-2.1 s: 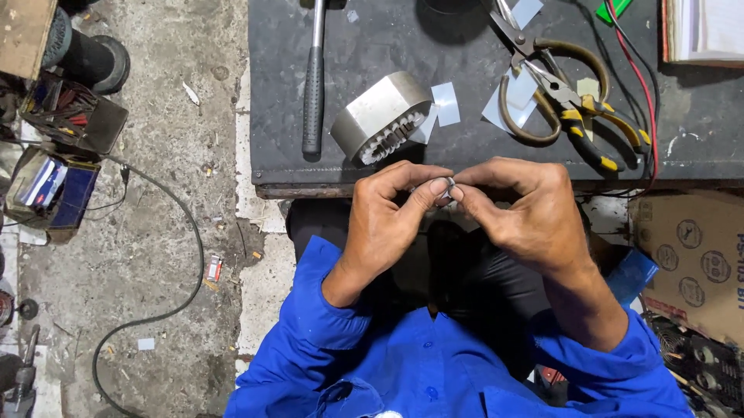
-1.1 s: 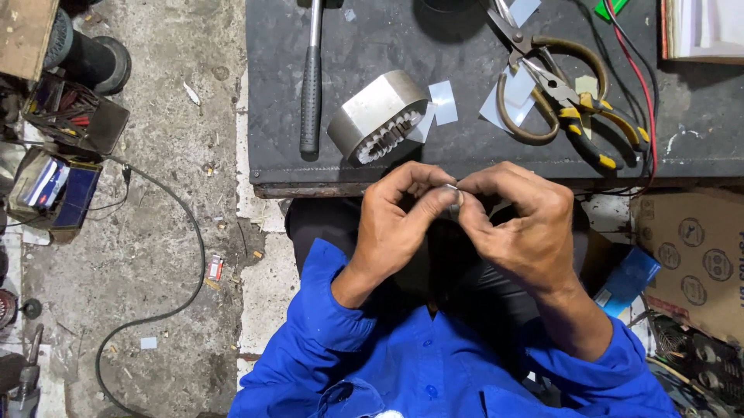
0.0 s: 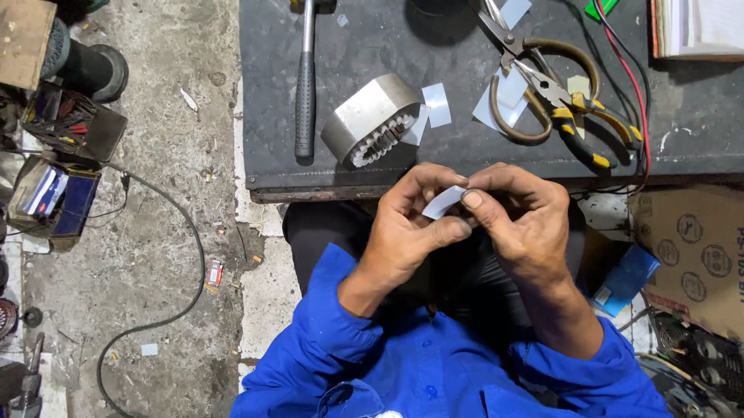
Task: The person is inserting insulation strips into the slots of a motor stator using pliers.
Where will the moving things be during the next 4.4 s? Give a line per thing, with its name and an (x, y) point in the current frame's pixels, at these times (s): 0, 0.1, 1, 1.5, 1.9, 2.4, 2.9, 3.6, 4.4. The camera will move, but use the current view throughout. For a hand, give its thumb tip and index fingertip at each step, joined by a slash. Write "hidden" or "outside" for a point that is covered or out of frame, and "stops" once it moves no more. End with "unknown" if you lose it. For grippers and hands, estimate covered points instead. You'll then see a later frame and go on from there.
yellow-and-black long-nose pliers: (573, 108) (573, 108) (585, 91) (503, 190) (487, 196) (477, 197) (484, 199) (482, 203) (457, 210)
pale blue insulation strip: (443, 202) (433, 206) (398, 184) (403, 184) (404, 186) (409, 184) (416, 184) (423, 181) (412, 174)
left hand: (468, 224)/(458, 184) (459, 206)/(455, 186) (418, 185)/(420, 183) (422, 186)/(429, 190) (427, 190)/(425, 188) (429, 191)/(424, 190) (434, 191)/(432, 196) (436, 191)/(425, 197) (428, 174)/(437, 175)
right hand: (463, 192)/(462, 190) (459, 195)/(458, 193) (594, 118)/(608, 75) (535, 195)/(501, 154) (512, 186)/(488, 171) (515, 202)/(485, 180) (512, 199)/(493, 187) (516, 208)/(488, 184) (458, 214)/(456, 191)

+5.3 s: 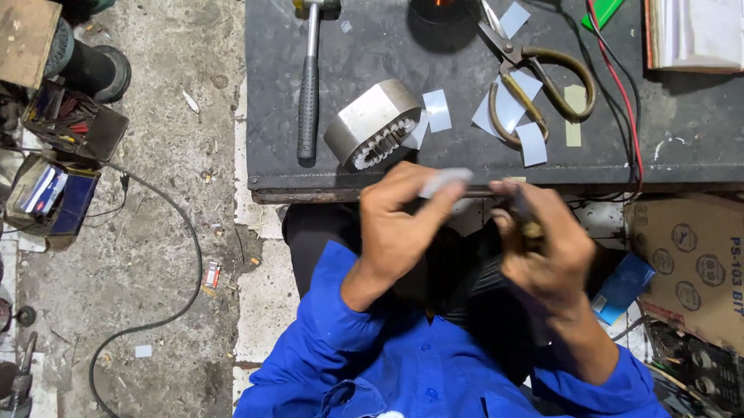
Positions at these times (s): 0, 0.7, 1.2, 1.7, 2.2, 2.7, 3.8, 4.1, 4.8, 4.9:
yellow-and-black long-nose pliers: (527, 221) (511, 234) (525, 199) (484, 198) (485, 200) (483, 203) (477, 209) stops
pale blue insulation strip: (445, 181) (468, 208) (454, 215) (400, 178) (405, 184) (407, 185) (416, 190) (422, 189) (423, 184) (423, 179)
left hand: (461, 190)/(457, 185) (452, 203)/(465, 198) (468, 224)/(464, 204) (418, 187)/(426, 183) (426, 191)/(430, 184) (430, 196)/(431, 189) (432, 201)/(433, 203) (435, 202)/(438, 202) (442, 197)/(434, 205) (436, 190)/(436, 201)
right hand: (491, 212)/(501, 185) (479, 210)/(484, 196) (476, 207)/(493, 185) (505, 203)/(478, 165) (520, 198)/(483, 169) (501, 209)/(494, 199) (508, 212)/(488, 204) (513, 207)/(493, 196) (497, 216)/(481, 201) (490, 219)/(479, 198)

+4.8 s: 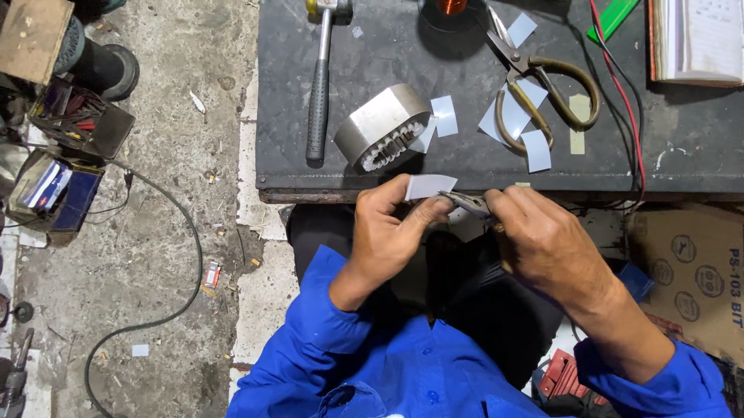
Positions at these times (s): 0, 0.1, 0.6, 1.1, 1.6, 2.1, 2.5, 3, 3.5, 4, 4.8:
yellow-and-black long-nose pliers: (484, 209) (482, 209) (464, 214) (571, 134) (562, 117) stops
pale blue insulation strip: (430, 186) (431, 181) (424, 178) (411, 173) (442, 193) (456, 205) (458, 208) (473, 209) (436, 175) (451, 180) (447, 208)
left hand: (449, 199)/(441, 206) (443, 191)/(442, 203) (434, 181)/(442, 186) (411, 182)/(428, 175) (440, 193)/(450, 211) (448, 215)/(442, 198) (450, 211)/(451, 208) (456, 221)/(468, 206) (422, 185)/(418, 181) (446, 203)/(438, 191) (449, 219)/(432, 214)
right hand: (501, 219)/(486, 204) (494, 222)/(483, 202) (453, 222)/(457, 211) (535, 149)/(563, 128) (491, 201)/(465, 196) (490, 207)/(468, 207) (463, 205)/(463, 204) (489, 217)/(486, 226) (432, 210)/(445, 189) (451, 203)/(452, 191) (479, 209)/(451, 212)

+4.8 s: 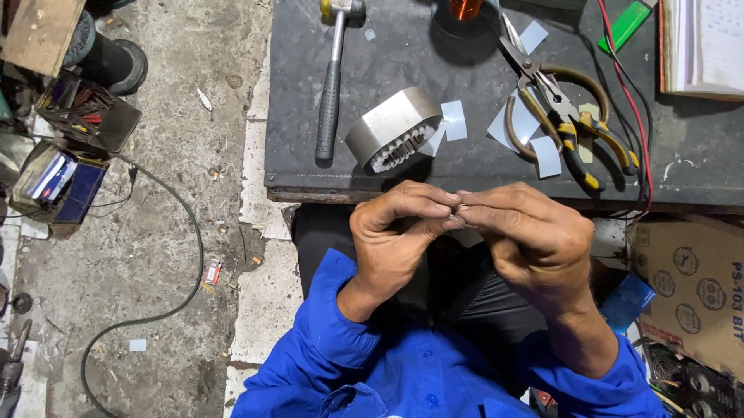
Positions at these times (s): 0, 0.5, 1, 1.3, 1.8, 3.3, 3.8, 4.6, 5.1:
steel motor stator: (394, 130) (394, 130) (394, 130) (394, 130) (394, 130) (411, 112) (411, 110) (397, 123) (392, 127)
pale blue insulation strip: (458, 210) (459, 217) (459, 213) (448, 217) (432, 169) hidden (428, 137) (427, 140) hidden
left hand: (460, 221)/(444, 216) (463, 223)/(441, 218) (452, 213)/(436, 211) (440, 217)/(423, 216) (385, 181)/(335, 131) (414, 115)/(405, 89) (410, 113)/(405, 87) (388, 133)/(388, 89) (380, 146)/(373, 117)
right hand: (490, 213)/(461, 215) (465, 231)/(465, 205) (452, 229)/(464, 197) (440, 231)/(446, 201) (440, 171)/(435, 164) (419, 158)/(426, 153) (424, 160)/(430, 156) (430, 143)/(441, 149) (443, 137)/(444, 121)

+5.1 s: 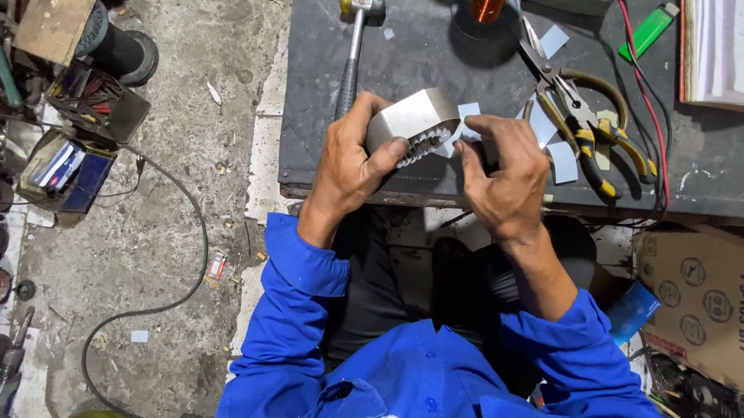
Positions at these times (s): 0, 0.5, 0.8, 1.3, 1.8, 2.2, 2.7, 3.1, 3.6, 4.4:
pale blue insulation strip: (470, 115) (470, 115) (470, 115) (470, 115) (470, 115) (470, 115) (470, 115) (470, 126) (485, 171) (473, 217)
left hand: (402, 146)/(393, 117) (406, 141)/(391, 119) (406, 143)/(389, 124) (412, 158)/(387, 132) (426, 148)/(386, 120) (424, 145)/(386, 120) (423, 163)/(396, 114) (424, 152)/(399, 100) (423, 165)/(388, 94) (463, 213)/(464, 200)
right hand: (462, 138)/(465, 123) (446, 150)/(457, 112) (435, 147)/(449, 119) (440, 148)/(450, 122) (461, 146)/(458, 141) (437, 147)/(436, 152) (514, 120)/(504, 107) (473, 140)/(463, 119) (463, 210)/(478, 167) (475, 211)/(477, 205)

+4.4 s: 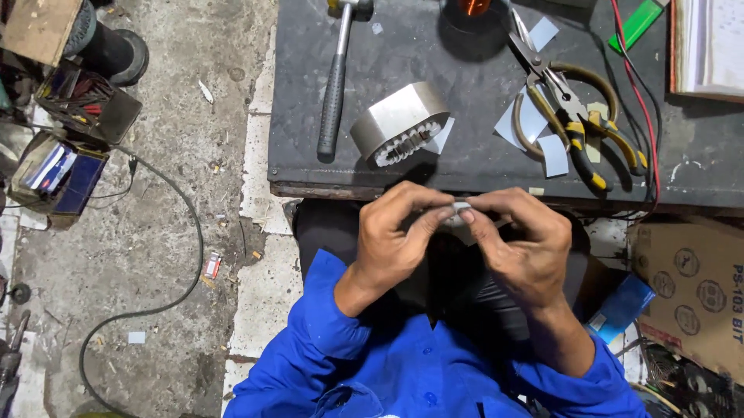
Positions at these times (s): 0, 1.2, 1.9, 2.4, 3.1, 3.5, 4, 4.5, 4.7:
pale blue insulation strip: (458, 214) (457, 204) (455, 208) (461, 214) (453, 209) (434, 224) (439, 207) (446, 199) (450, 204)
left hand: (453, 210)/(453, 196) (451, 189)/(456, 186) (455, 182)/(458, 186) (462, 197)/(461, 199) (462, 213)/(461, 202) (447, 224)/(453, 219) (447, 202)/(449, 195) (460, 199)/(466, 188) (462, 205)/(468, 199)
right hand: (465, 207)/(467, 201) (463, 198)/(456, 192) (466, 200)/(462, 193) (469, 202)/(463, 203) (467, 205)/(464, 209) (457, 221)/(453, 226) (452, 220)/(459, 205) (475, 204)/(480, 204) (474, 206)/(479, 208)

